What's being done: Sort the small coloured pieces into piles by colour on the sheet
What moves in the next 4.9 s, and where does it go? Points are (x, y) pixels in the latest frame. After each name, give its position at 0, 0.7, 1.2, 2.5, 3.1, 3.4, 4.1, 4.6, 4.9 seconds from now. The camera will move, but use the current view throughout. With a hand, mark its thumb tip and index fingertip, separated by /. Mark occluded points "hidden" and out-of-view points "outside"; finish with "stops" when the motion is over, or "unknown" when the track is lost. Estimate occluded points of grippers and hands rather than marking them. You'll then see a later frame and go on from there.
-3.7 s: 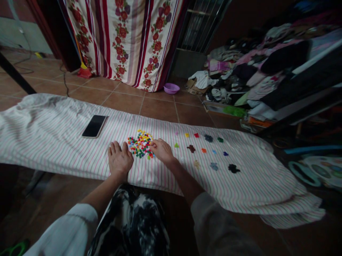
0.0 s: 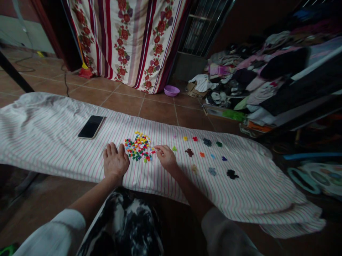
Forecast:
small light blue piece: hidden (149, 147) (149, 146) (187, 153) (216, 156) (213, 155) (212, 156) (211, 156) hidden
right hand: (157, 151)/(153, 149) (152, 150)/(149, 150) (151, 150)/(148, 149) (190, 154)/(187, 152) (221, 160)/(216, 156) (218, 160)/(212, 154) (215, 160)/(208, 154) (214, 160)/(211, 154) (203, 147)/(199, 143)

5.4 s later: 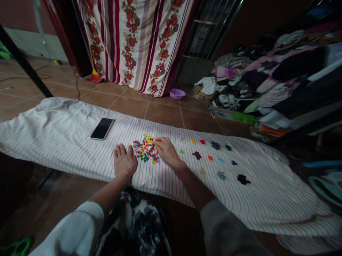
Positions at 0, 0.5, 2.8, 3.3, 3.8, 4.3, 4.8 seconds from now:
small light blue piece: hidden (145, 136) (232, 157) (222, 158) (221, 160) (222, 161) hidden
right hand: (156, 145)/(150, 144) (147, 137)/(143, 138) (232, 160)/(230, 156) (225, 161)/(218, 157) (222, 164)/(216, 157) (222, 163)/(217, 158) (215, 149)/(212, 145)

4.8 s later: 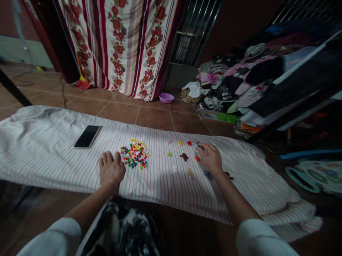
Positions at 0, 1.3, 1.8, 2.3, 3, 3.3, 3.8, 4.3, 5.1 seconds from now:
small light blue piece: hidden hidden hidden hidden (126, 148) (130, 149) (162, 150) (210, 159) (208, 160)
right hand: (200, 149)/(197, 146) (128, 150)/(125, 152) (124, 151)/(124, 152) (126, 151)/(125, 153) (126, 151)/(125, 150) (131, 151)/(128, 149) (165, 154)/(161, 151) (212, 162)/(208, 158) (213, 165)/(211, 160)

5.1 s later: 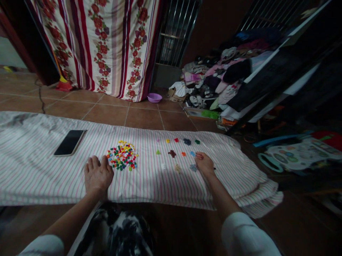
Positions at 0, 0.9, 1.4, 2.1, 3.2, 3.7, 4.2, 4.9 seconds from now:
small light blue piece: hidden hidden (112, 151) (120, 154) (193, 153) (193, 153) hidden hidden
right hand: (198, 158)/(195, 153) (124, 156)/(120, 157) (112, 153)/(112, 154) (122, 157)/(120, 155) (195, 155)/(192, 153) (196, 155)/(193, 151) (162, 152)/(159, 149) (109, 156)/(108, 156)

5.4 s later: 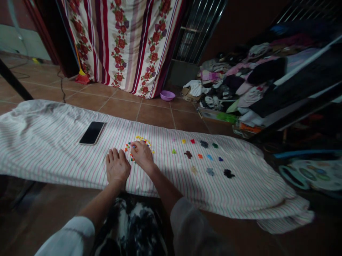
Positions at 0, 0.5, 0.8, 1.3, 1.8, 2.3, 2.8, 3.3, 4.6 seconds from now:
small blue piece: (132, 145) (189, 154) (215, 157) (210, 152) (210, 157) stops
right hand: (134, 148)/(131, 146) (193, 154)/(189, 151) (218, 159)/(214, 156) (212, 155)/(207, 152) (205, 156)/(204, 155) (209, 159)/(205, 156) (209, 160)/(205, 156) (209, 158)/(206, 154) (134, 151)/(132, 151)

